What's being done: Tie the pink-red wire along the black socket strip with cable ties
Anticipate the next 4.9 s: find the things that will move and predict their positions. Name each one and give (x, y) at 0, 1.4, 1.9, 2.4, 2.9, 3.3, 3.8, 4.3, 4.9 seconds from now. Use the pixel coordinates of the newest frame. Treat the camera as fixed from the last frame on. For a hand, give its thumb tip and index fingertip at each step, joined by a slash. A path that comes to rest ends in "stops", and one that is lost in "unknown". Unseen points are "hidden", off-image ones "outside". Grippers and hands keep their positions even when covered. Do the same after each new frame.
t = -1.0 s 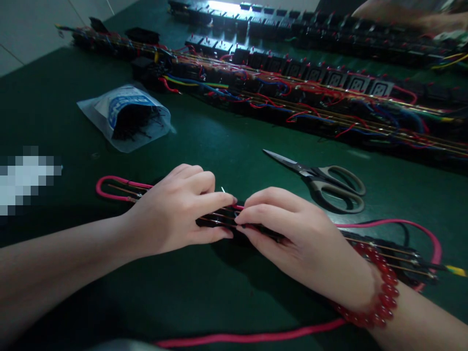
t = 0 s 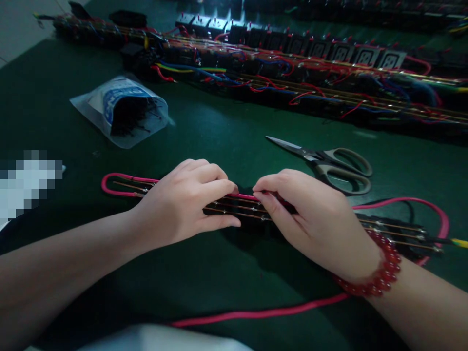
pink-red wire: (246, 197) (245, 203) (241, 203) (242, 203) (243, 204) (241, 204) stops
black cable tie: (250, 190) (238, 220) (238, 219) (239, 217) (239, 216) (240, 204) (241, 203) (242, 200) (242, 195)
left hand: (235, 215)/(231, 194) (232, 217)/(228, 206) (230, 218)/(225, 206) (229, 219)/(223, 208) (232, 222)/(226, 210) (233, 222)/(233, 204) (230, 218)/(231, 203) (231, 219)/(242, 193) (233, 221)/(249, 178)
right hand: (261, 193)/(254, 196) (258, 242)/(250, 257) (246, 222)/(239, 228) (246, 217)/(243, 224) (246, 217)/(248, 228) (248, 216)/(245, 228) (249, 216)/(243, 226) (248, 216)/(245, 229) (249, 212)/(242, 222)

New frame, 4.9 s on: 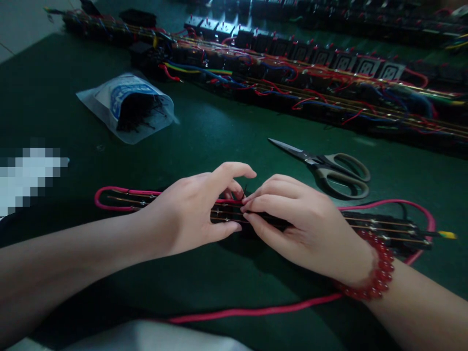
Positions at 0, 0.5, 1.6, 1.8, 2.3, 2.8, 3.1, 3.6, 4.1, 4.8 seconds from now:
black cable tie: (244, 194) (247, 196) (248, 198) (248, 197) (247, 198) (245, 199) (244, 201) (245, 204) (247, 205) (249, 204)
left hand: (234, 219)/(252, 177) (234, 219)/(242, 197) (235, 222)/(244, 200) (236, 223)/(245, 201) (236, 224)/(245, 199) (233, 213)/(235, 197) (231, 210)/(236, 198) (234, 208)/(240, 198) (232, 205)/(243, 203) (229, 208)/(248, 193)
right hand: (251, 210)/(244, 220) (257, 200)/(251, 203) (253, 204)/(251, 201) (253, 203)/(251, 200) (253, 204)/(251, 200) (252, 208)/(249, 204) (253, 205)/(244, 202) (256, 203)/(246, 208) (255, 203)/(246, 206) (253, 204)/(245, 202)

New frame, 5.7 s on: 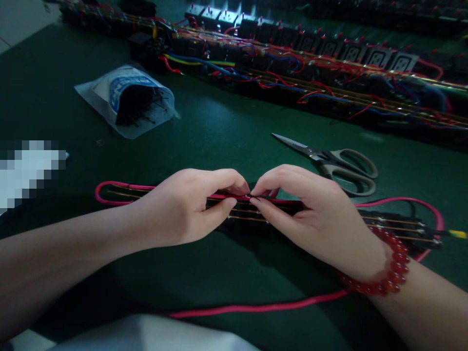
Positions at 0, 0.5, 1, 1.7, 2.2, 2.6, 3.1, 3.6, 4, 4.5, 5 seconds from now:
black cable tie: (250, 195) (244, 193) (245, 194) (248, 191) (250, 195) (254, 191) (254, 189) (255, 185) (252, 184) (249, 181) (245, 177)
left hand: (233, 199)/(247, 196) (225, 196)/(247, 194) (226, 198)/(247, 195) (234, 201)/(250, 197) (228, 194)/(247, 199) (228, 194)/(246, 198) (232, 194)/(244, 196) (248, 190)/(249, 195) (249, 190)/(246, 192) (248, 188)/(246, 190) (243, 183)/(241, 187)
right hand: (257, 198)/(252, 197) (256, 199)/(248, 202) (258, 196)/(248, 198) (261, 190)/(256, 197) (264, 192)/(254, 203) (268, 186)/(262, 193) (265, 181)/(263, 184) (262, 184)/(258, 187) (274, 186)/(257, 197) (253, 223)/(250, 203) (248, 222)/(242, 203)

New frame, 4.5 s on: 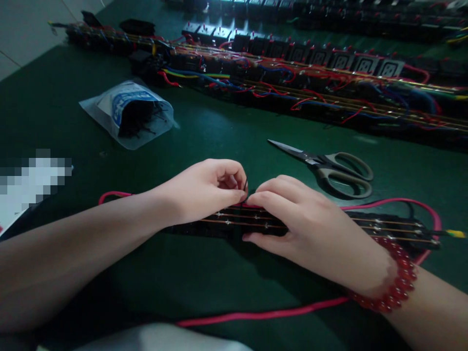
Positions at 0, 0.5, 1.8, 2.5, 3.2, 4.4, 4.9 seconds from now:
left hand: (246, 195)/(243, 197) (241, 190)/(239, 194) (242, 191)/(241, 192) (242, 189)/(243, 192) (160, 129)/(170, 127) (166, 139)/(174, 130) (176, 144)/(178, 147)
right hand: (252, 229)/(248, 209) (247, 228)/(241, 209) stops

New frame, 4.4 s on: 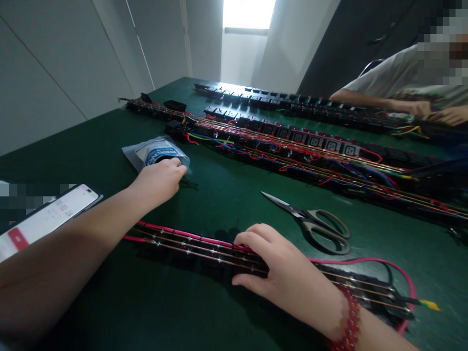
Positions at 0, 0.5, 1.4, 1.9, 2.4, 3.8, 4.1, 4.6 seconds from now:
small bunch of black cable ties: (187, 182) (190, 187) (199, 196) (202, 197) (202, 198) (203, 202) stops
black cable tie: hidden hidden hidden hidden hidden (233, 238) (231, 236) (253, 246)
left hand: (178, 181)/(186, 174) (186, 186)/(186, 188) (189, 194)/(189, 193) (194, 196)/(197, 195) (195, 191)/(194, 195) (239, 244)/(232, 237) (239, 248)/(233, 241) (244, 239)/(236, 243)
right hand: (237, 279)/(232, 249) (237, 277)/(232, 248) (236, 278)/(233, 248) (236, 278)/(233, 247) (236, 278)/(233, 248) (244, 260)/(231, 262) (243, 262)/(229, 267) (252, 246)/(249, 249)

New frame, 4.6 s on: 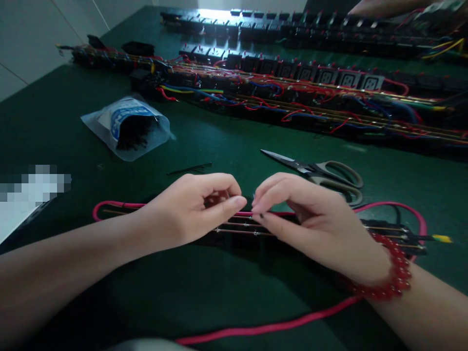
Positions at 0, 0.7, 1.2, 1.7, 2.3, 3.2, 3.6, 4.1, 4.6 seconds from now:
black socket strip with copper rails: (250, 227) (249, 228) (228, 219) (230, 219) (235, 220) (240, 223) stops
pink-red wire: (244, 214) (245, 213) (226, 205) (235, 207) stops
black cable tie: (257, 212) (278, 190) (297, 201) (292, 198) (286, 204) (261, 205) (258, 208) (240, 225) (243, 228)
left hand: (247, 205)/(237, 211) (232, 229)/(228, 214) (212, 224)/(211, 208) (226, 222)/(233, 206) (230, 223)/(237, 207) (234, 228)/(240, 210) (233, 229)/(241, 211) (234, 229)/(232, 212) (233, 227)/(231, 214)
right hand: (256, 212)/(254, 216) (262, 190)/(268, 189) (285, 166)/(279, 192) (279, 177)/(281, 202) (270, 179)/(277, 199) (262, 188)/(260, 199) (256, 200)/(254, 205) (245, 227)/(240, 235) (244, 228)/(238, 234)

